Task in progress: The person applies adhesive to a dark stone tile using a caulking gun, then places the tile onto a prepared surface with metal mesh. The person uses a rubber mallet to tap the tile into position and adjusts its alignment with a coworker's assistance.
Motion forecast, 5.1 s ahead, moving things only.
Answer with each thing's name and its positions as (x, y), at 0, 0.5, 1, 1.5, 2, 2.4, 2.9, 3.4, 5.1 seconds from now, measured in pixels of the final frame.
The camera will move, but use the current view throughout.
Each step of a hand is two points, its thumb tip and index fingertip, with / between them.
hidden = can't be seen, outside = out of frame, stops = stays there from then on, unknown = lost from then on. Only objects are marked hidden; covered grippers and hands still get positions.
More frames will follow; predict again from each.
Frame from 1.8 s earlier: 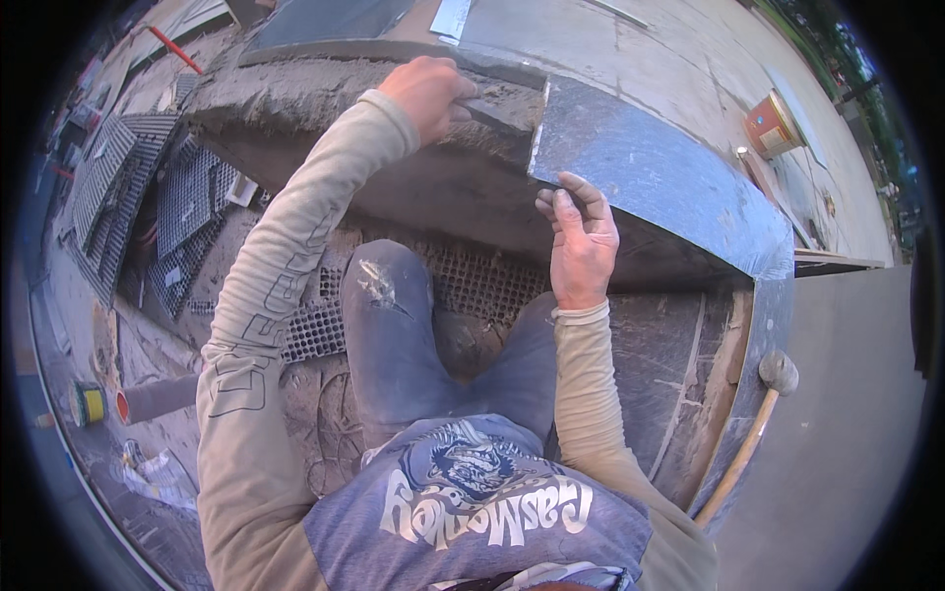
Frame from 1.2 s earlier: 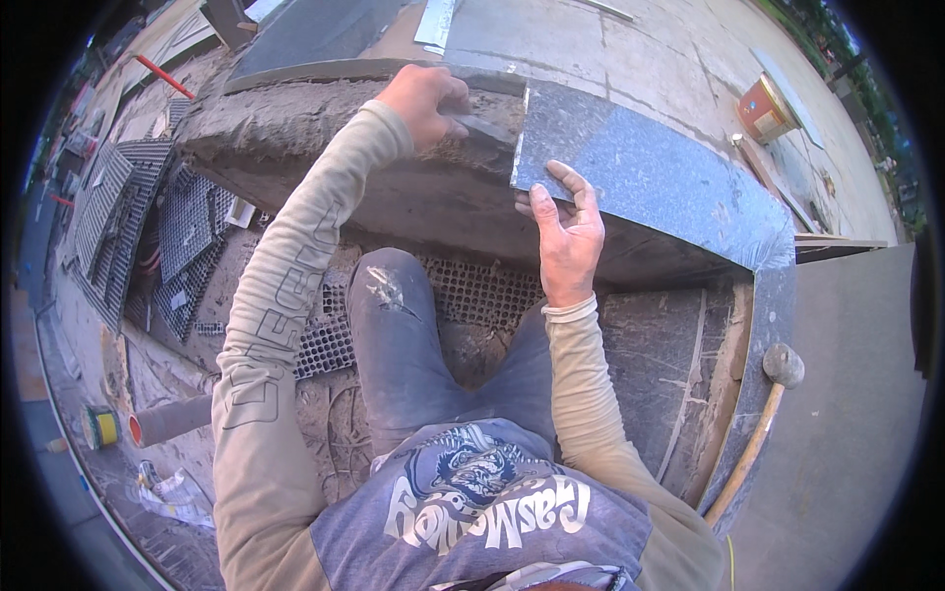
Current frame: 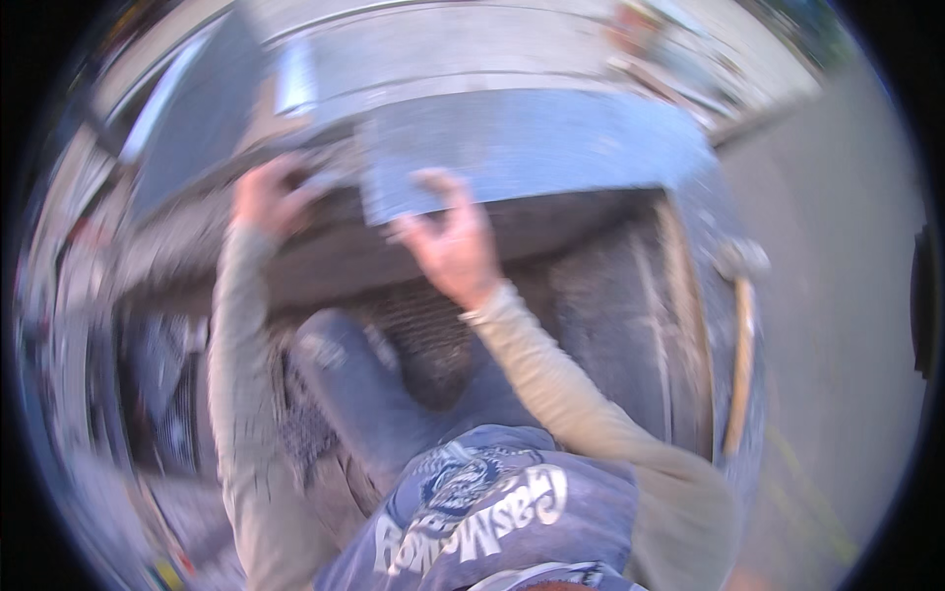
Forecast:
dark stone tile: (524, 143) (540, 148) (518, 145) (503, 142) (505, 140) (501, 138) (529, 153) (526, 165) (568, 148)
left hand: (317, 188)/(307, 169) (303, 195)/(301, 177) (319, 194)/(305, 164) (322, 185)/(310, 170) (410, 223)/(373, 124) (423, 185)/(393, 105) (408, 166)/(402, 126) (368, 151)/(351, 171) (542, 217)/(560, 116)
right hand: (409, 216)/(424, 174) (402, 220)/(417, 180) (417, 215)/(436, 165) (418, 212)/(438, 169) (475, 212)/(493, 194) (507, 203)/(502, 212) (505, 215)/(508, 233) (493, 221)/(492, 248) (419, 225)/(404, 264)

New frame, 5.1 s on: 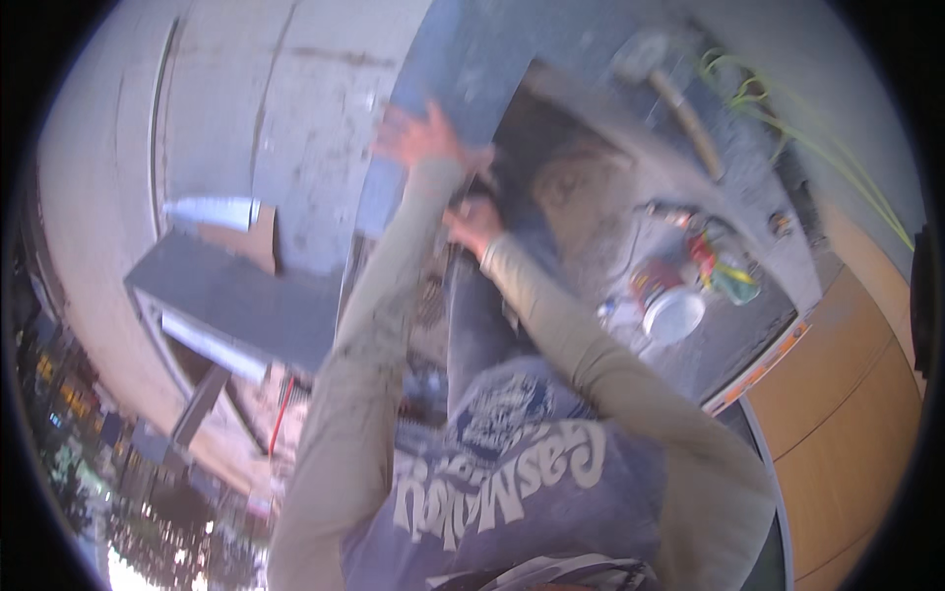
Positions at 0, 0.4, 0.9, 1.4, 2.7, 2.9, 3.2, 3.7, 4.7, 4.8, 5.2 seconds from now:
dark stone tile: (450, 96) (439, 198) (425, 183) (400, 164) (407, 151) (405, 154) (411, 147) (410, 147) (447, 89) stops
small gray tile shim: (400, 254) (400, 254) (400, 254) (428, 296) (481, 217) (478, 214) (479, 216) (468, 216) hidden hidden hidden
left hand: (488, 155)/(419, 84) (482, 145)/(417, 72) (475, 141)/(411, 68) (452, 127)/(388, 58) (443, 145)/(396, 78) (451, 144)/(383, 86) (455, 142)/(391, 79) (453, 145)/(384, 87) (469, 152)/(409, 75) stops
right hand: (438, 206)/(455, 225) (406, 267)/(410, 263) (382, 267)/(393, 260) (409, 319)/(414, 314) (451, 235)/(448, 213) (448, 230)/(445, 211) (455, 219)/(446, 204) (444, 222)/(432, 216) (456, 171)/(445, 163) (466, 170)/(454, 164) (454, 174)/(441, 169)

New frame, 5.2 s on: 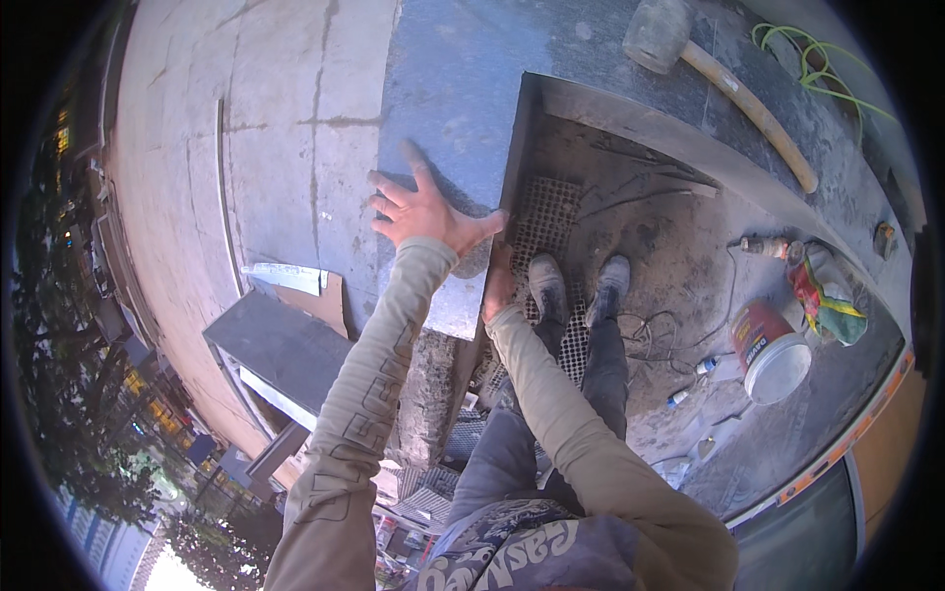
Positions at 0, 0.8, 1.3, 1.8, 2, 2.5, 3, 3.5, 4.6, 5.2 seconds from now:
dark stone tile: (447, 155) (451, 172) (448, 163) (469, 151) (477, 144) (483, 126) (488, 135) (440, 147) (481, 138) (464, 174)
left hand: (491, 222)/(399, 144) (494, 220)/(401, 145) (494, 217)/(400, 146) (444, 147)/(370, 125) (432, 62)/(383, 54) (446, 64)/(397, 56) outside (536, 85)/(422, 24) outside/(351, 6) (519, 157)/(423, 63)
right hand: (499, 244)/(490, 238) (523, 236)/(506, 231) (518, 246)/(509, 234) (507, 101)/(527, 105) (504, 85)/(521, 99) (552, 85)/(559, 84) (555, 72)/(550, 41) (559, 68)/(555, 42) (561, 63)/(560, 43) (517, 233)/(510, 243)

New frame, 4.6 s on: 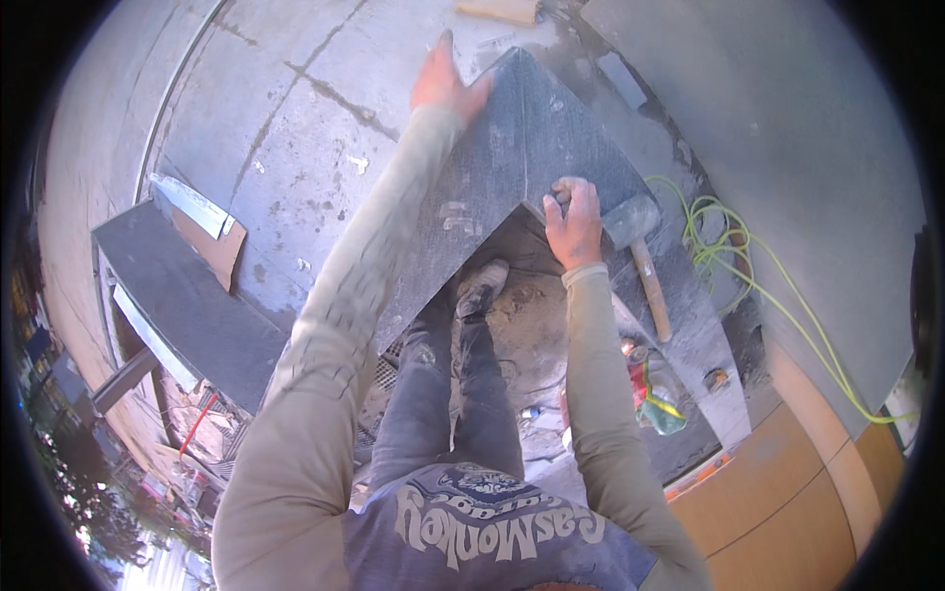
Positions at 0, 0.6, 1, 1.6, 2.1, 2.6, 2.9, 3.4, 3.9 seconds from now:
dark stone tile: (450, 199) (424, 222) (401, 193) (394, 196) (386, 196) (402, 208) (408, 198) (429, 184) (429, 184)
left hand: (499, 82)/(440, 33) (481, 244)/(464, 143) (459, 231)/(450, 135) (458, 238)/(442, 133) (452, 232)/(429, 125) (460, 231)/(455, 134) (460, 233)/(451, 136) (470, 241)/(460, 146) (502, 240)/(529, 178)
right hand: (551, 200)/(560, 187) (437, 279)/(427, 284) (436, 258)/(420, 251) (380, 324)/(373, 330) (377, 323)/(373, 328) (381, 324)/(377, 326) (377, 325)/(372, 325) (554, 296)/(561, 282) (632, 267)/(650, 250)

